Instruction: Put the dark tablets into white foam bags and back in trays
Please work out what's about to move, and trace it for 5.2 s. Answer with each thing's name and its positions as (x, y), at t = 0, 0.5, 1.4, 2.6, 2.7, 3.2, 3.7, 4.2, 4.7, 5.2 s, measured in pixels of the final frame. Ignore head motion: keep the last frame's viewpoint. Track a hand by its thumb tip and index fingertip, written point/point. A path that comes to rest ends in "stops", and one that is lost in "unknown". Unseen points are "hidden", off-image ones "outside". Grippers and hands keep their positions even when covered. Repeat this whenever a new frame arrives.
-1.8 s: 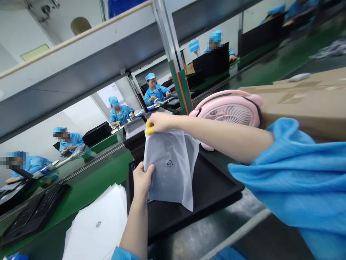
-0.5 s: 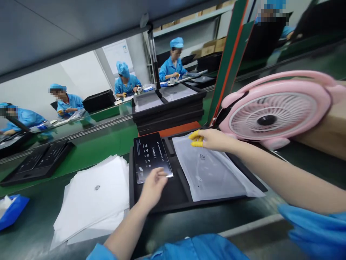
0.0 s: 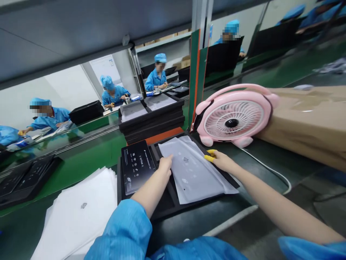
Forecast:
dark tablet: (138, 166) (138, 166) (143, 169) (167, 147) (176, 152) (183, 161) (164, 184) (167, 191) (142, 183) (144, 181)
white foam bag: (81, 213) (81, 213) (80, 209) (97, 201) (126, 201) (128, 196) (123, 195) (126, 198) (134, 200) (149, 186)
left hand: (175, 156)/(173, 156) (174, 162)/(168, 155) (99, 191)/(102, 192) (123, 180)/(124, 185) (142, 185)/(143, 184) (142, 186)/(141, 187) (117, 179)/(119, 178) (140, 199)/(144, 192) (164, 174)/(170, 164) (121, 173)/(115, 160)
right hand: (204, 157)/(205, 154) (208, 155)/(206, 151) (130, 148)/(132, 147) (192, 137)/(192, 135) (198, 143)/(199, 142) (202, 161)/(205, 158) (182, 182)/(186, 189) (175, 178)/(176, 181) (159, 172)/(158, 176) (146, 164)/(153, 168)

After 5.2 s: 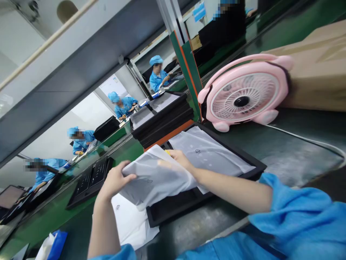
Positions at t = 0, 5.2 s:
left hand: (138, 174)/(132, 164) (202, 170)/(205, 164)
right hand: (154, 162)/(163, 164) (167, 167)/(171, 171)

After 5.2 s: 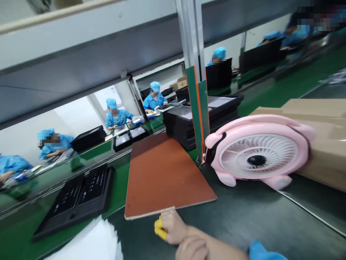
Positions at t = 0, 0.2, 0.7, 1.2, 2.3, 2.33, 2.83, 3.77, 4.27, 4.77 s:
brown board: (164, 176) (164, 176) (162, 177) (164, 176) (166, 188) (166, 188) (163, 195) (150, 198) stops
black foam tray: (78, 201) (78, 201) (78, 201) (78, 201) (78, 201) (78, 201) (78, 201) (131, 193) (156, 200) (145, 201)
dark tablet: (93, 187) (93, 187) (93, 187) (93, 187) (93, 187) (93, 187) (93, 187) (146, 175) (168, 185) (158, 185)
white foam bag: (89, 246) (89, 246) (89, 246) (89, 246) (89, 246) (89, 246) (89, 246) (89, 246) (89, 246) outside
left hand: (206, 250)/(210, 241) outside/(205, 258) (129, 208)/(116, 212) (129, 203)/(122, 203) (133, 216)/(124, 217) (134, 217)/(124, 217) (133, 227)/(124, 214) (155, 180)/(155, 184) (185, 207)/(180, 189) outside
right hand: (155, 229)/(160, 234) (164, 220)/(164, 224) (199, 191)/(200, 184) (194, 189)/(193, 185) (208, 189)/(205, 185) (209, 189)/(206, 185) (193, 193)/(193, 193) (166, 215)/(166, 216) (176, 235)/(175, 236) (180, 204)/(182, 204)

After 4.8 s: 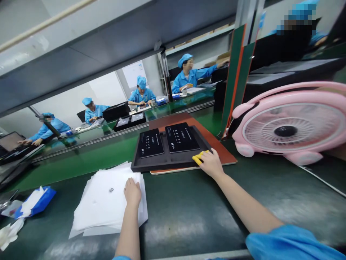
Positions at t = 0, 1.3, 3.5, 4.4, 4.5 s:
black foam tray: (169, 147) (189, 155) stops
dark tablet: (182, 137) (197, 140) hidden (208, 201) (204, 204)
white foam bag: (110, 199) (156, 190) (166, 213) (158, 205) (157, 203)
left hand: (136, 184)/(131, 179) (152, 182)/(152, 186) (182, 198)/(184, 201) unknown
right hand: (196, 158)/(197, 160) (176, 192)/(184, 193) unknown

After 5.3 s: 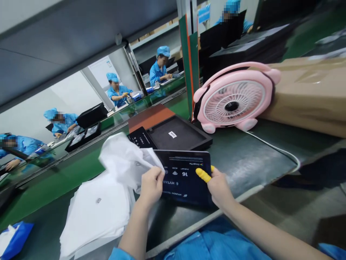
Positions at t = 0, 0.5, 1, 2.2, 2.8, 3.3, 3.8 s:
dark tablet: (181, 177) (177, 179) (170, 178) (167, 173) (173, 173) (169, 163) (181, 169)
white foam bag: (129, 162) (139, 172) (142, 175) (166, 171) (173, 168) (169, 156) (182, 161)
left hand: (160, 173)/(159, 182) (160, 189)/(161, 195) (176, 174)/(172, 182) (154, 172)/(151, 169) (160, 173)/(158, 170) (159, 154)/(153, 154) (170, 157)/(163, 157)
right hand: (194, 171)/(197, 167) (191, 170)/(191, 166) (186, 171)/(185, 168) (197, 152)/(190, 143) (151, 160)/(141, 149) (150, 141)/(149, 127) (144, 129)/(146, 122)

